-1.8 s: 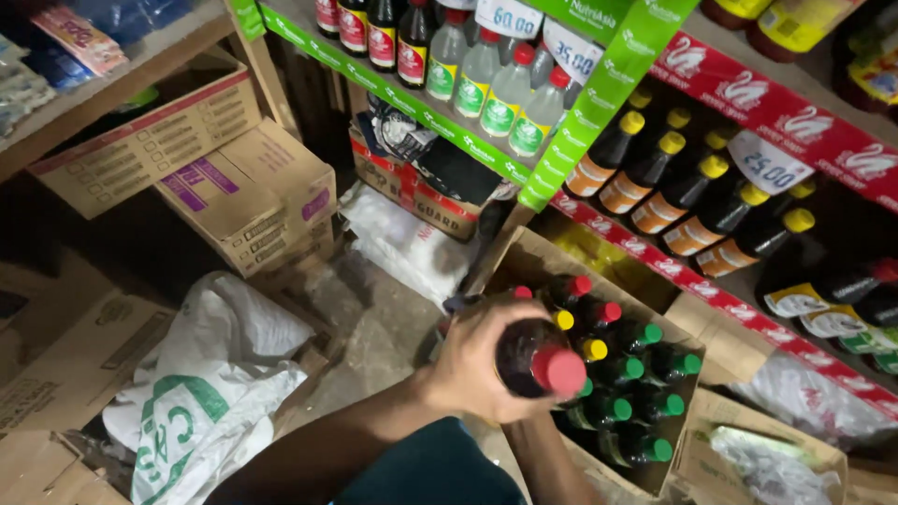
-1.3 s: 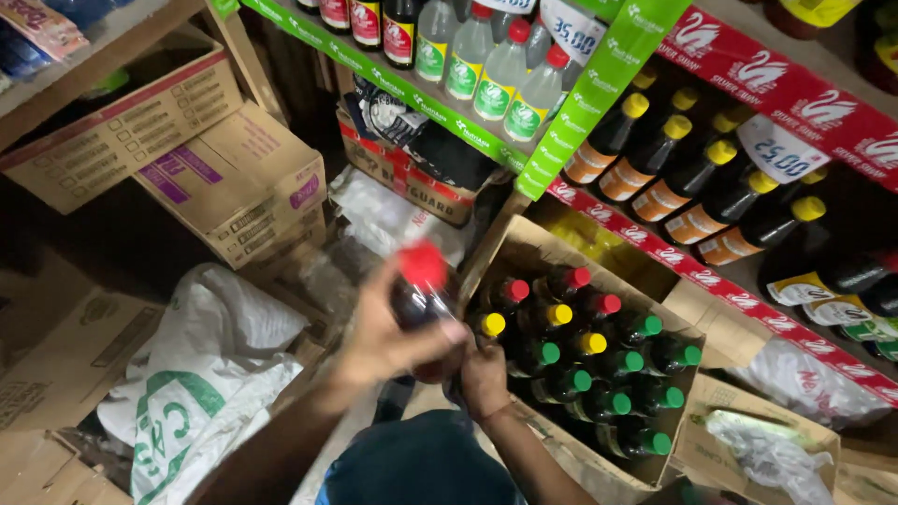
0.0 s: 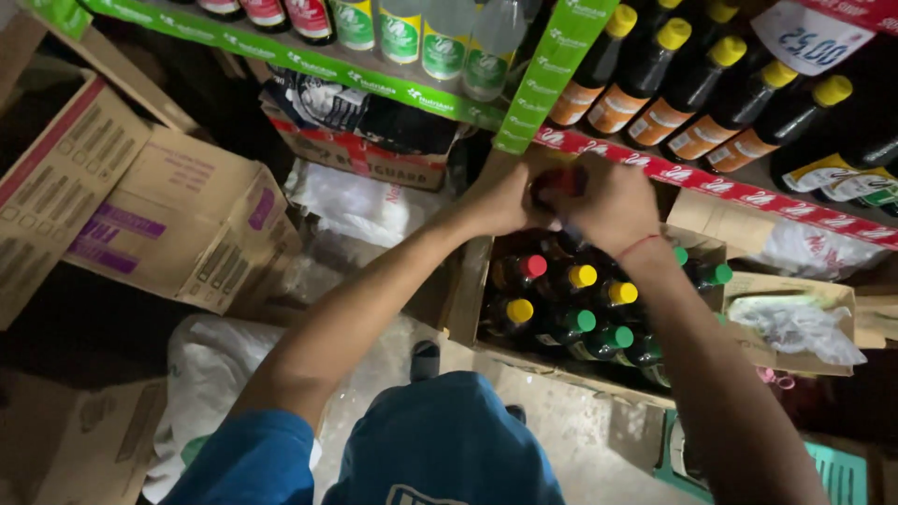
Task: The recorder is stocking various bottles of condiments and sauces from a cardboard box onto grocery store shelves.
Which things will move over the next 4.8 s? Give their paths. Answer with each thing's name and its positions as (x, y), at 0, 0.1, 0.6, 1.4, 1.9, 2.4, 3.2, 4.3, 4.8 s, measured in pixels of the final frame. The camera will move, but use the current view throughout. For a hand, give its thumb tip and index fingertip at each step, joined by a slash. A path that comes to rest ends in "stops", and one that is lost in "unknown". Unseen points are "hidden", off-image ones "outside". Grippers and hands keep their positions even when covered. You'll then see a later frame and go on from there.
red-capped dark sauce bottle: (557, 187) (551, 193) (525, 224) (515, 227) (537, 234) stops
orange and navy cloth: hidden hidden hidden (575, 290) (724, 347) (830, 388) (753, 345) (735, 366) (735, 366)
left hand: (558, 222)/(571, 174) (550, 230)/(558, 185) (530, 238)/(537, 216) (520, 248)/(528, 207) (679, 335)/(708, 331) (814, 367)/(806, 362) (745, 392)/(727, 380) (671, 306)/(673, 277) (671, 305)/(680, 269)
right hand: (545, 196)/(573, 182) (540, 204)/(565, 185) (525, 233)/(539, 214) (602, 287)/(597, 278) (716, 356)/(720, 331) (831, 393)/(833, 377) (754, 385)/(752, 379) (706, 294)/(723, 287) (701, 274)/(721, 266)

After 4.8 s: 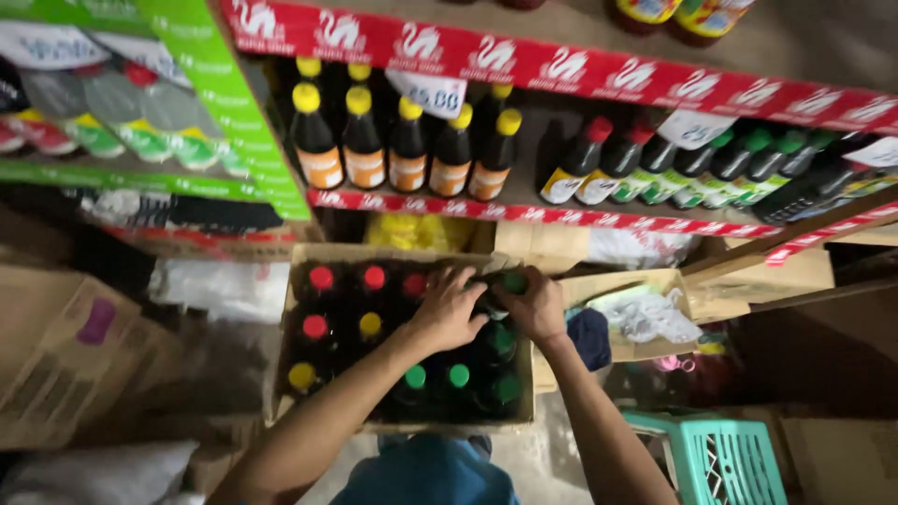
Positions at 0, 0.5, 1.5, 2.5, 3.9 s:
green-capped fish sauce bottle: (505, 290) (588, 273) outside outside outside
left hand: (484, 321)/(484, 286) (557, 319)/(554, 266) outside outside outside
right hand: (496, 287)/(515, 275) (601, 254)/(624, 243) outside outside outside

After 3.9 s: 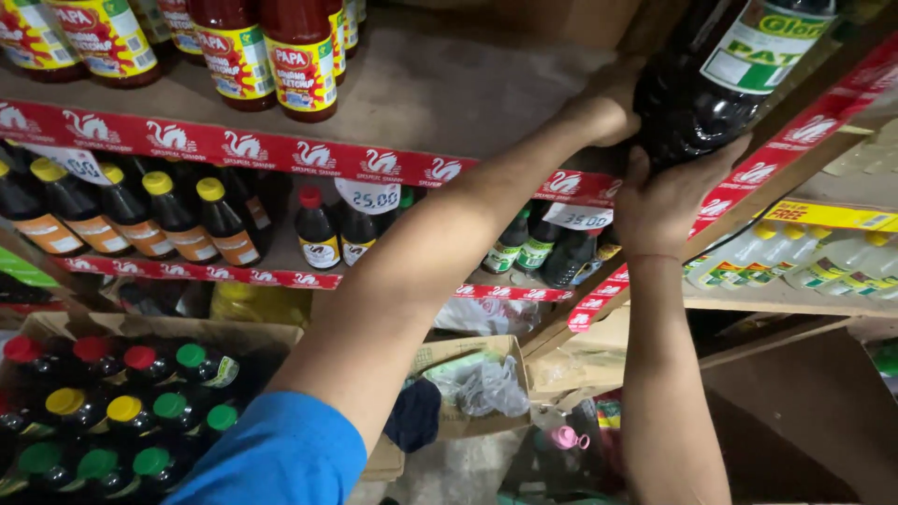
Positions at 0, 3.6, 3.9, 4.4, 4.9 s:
green-capped fish sauce bottle: (220, 421) (220, 421) (220, 421) (220, 421) (241, 411)
left hand: (640, 110)/(652, 75) (138, 323)/(154, 301) (119, 410)/(138, 387) (190, 428)/(205, 394) (195, 409)/(211, 380)
right hand: (636, 158)/(740, 139) (607, 353)/(608, 336) (451, 402)/(448, 388) (217, 439)/(227, 410) (239, 414)/(255, 388)

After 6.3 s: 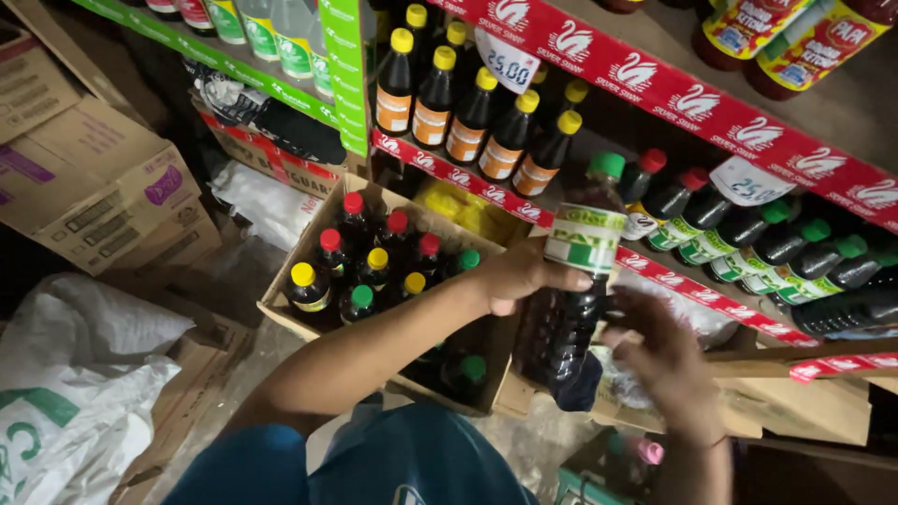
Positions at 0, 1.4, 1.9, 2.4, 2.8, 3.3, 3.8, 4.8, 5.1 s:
green-capped fish sauce bottle: (575, 274) (512, 290) (504, 307) (556, 336) (605, 318) (601, 328) (736, 332) outside outside
left hand: (585, 290)/(603, 264) (503, 339)/(547, 254) (510, 364)/(545, 282) (550, 365)/(588, 292) (598, 246)/(622, 251) (618, 277)/(646, 261) (722, 399)/(755, 281) outside outside
right hand: (610, 332)/(616, 295) (543, 355)/(619, 323) (538, 352)/(604, 317) (517, 352)/(577, 305) (571, 381)/(537, 319) (606, 396)/(558, 343) (619, 388)/(627, 370) outside outside

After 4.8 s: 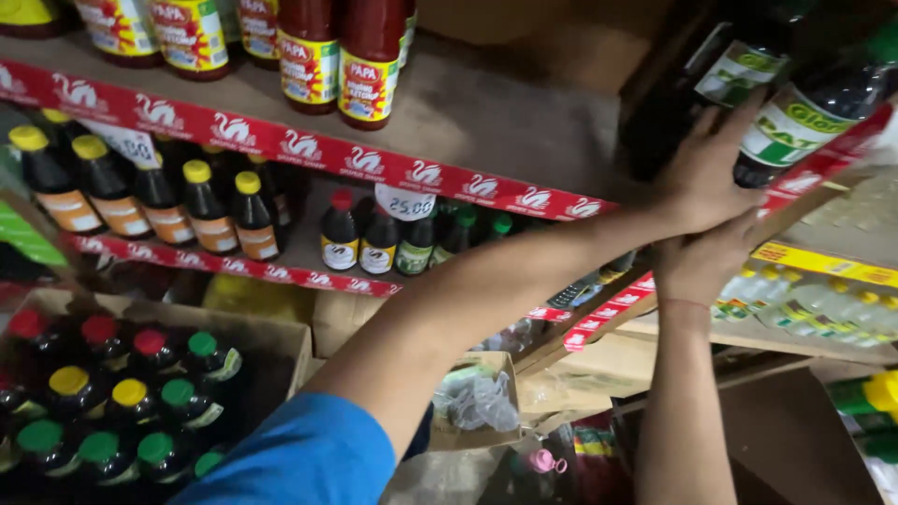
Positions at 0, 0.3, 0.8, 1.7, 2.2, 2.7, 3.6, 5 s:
green-capped fish sauce bottle: (800, 119) (771, 109) (752, 125) (758, 127) (754, 124) (759, 128) (752, 123) hidden
left hand: (759, 189)/(757, 83) (756, 181)/(740, 76) (707, 139)/(708, 76) (676, 44)/(690, 66) (667, 54)/(670, 66) (672, 43)/(651, 50) (655, 69)/(646, 78) (167, 384)/(173, 374)
right hand: (674, 207)/(745, 195) (689, 207)/(754, 184) (667, 203)/(746, 180) (660, 210)/(763, 182) (661, 203)/(739, 188) (664, 203)/(740, 189) (654, 195)/(729, 187) (353, 399)/(358, 382)

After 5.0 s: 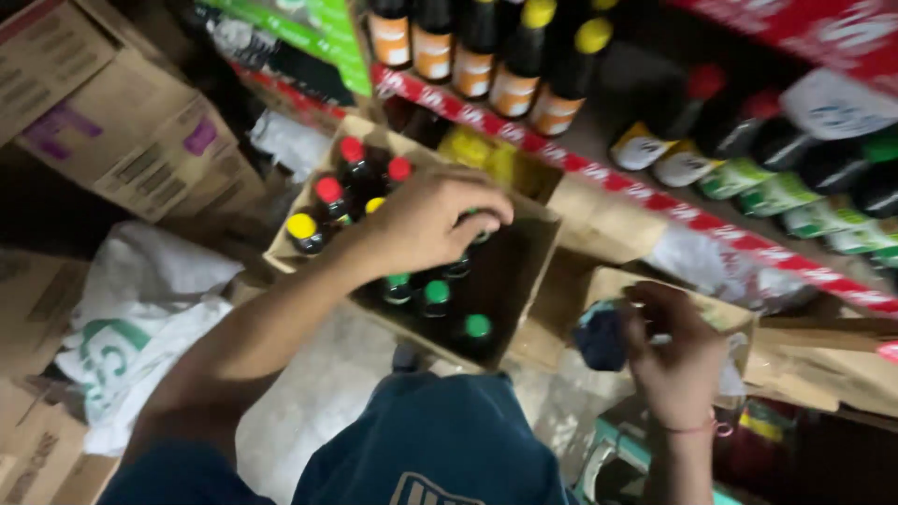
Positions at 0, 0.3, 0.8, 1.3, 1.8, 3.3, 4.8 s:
green-capped fish sauce bottle: (474, 331) (448, 320) (489, 305) (540, 297) (471, 251) outside outside
left hand: (498, 227)/(504, 219) (448, 302)/(458, 286) (487, 333)/(524, 290) (531, 333)/(576, 295) (456, 227)/(546, 270) outside outside
right hand: (632, 307)/(641, 292) (464, 338)/(484, 307) (514, 325)/(532, 302) (704, 228)/(690, 237) (600, 339)/(595, 334) outside outside

